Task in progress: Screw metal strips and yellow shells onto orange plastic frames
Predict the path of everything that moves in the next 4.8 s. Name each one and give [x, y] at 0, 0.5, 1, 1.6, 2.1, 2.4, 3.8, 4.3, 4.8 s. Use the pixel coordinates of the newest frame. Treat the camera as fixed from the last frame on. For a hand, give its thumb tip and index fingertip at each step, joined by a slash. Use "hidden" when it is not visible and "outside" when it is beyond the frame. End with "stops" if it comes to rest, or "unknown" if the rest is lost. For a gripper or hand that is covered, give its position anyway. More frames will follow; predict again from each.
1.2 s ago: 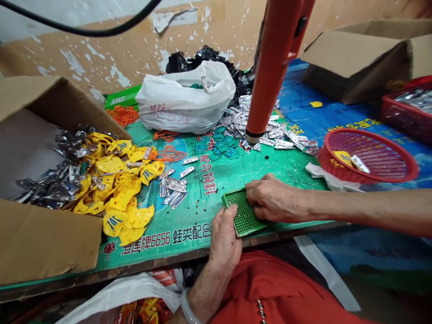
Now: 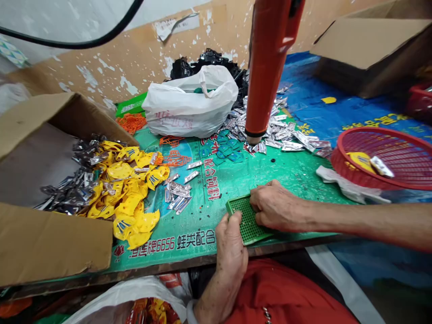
green perforated plastic screw tray: [248, 220] [250, 215] [249, 216] [251, 214] [250, 215] [250, 213] [253, 215] [250, 209] [251, 210]
left hand: [241, 211]/[242, 215] [242, 209]/[243, 208] [241, 206]/[239, 205] [240, 206]/[241, 208] [240, 205]/[240, 208] [239, 204]/[240, 206] [240, 206]/[240, 206] [239, 204]/[239, 205] [239, 203]/[242, 201]
right hand: [261, 214]/[263, 218] [262, 214]/[265, 219] [259, 208]/[265, 218] [260, 212]/[266, 220] [262, 214]/[265, 218] [262, 210]/[265, 214] [263, 211]/[263, 212] [276, 207]/[273, 213] [260, 207]/[264, 215]

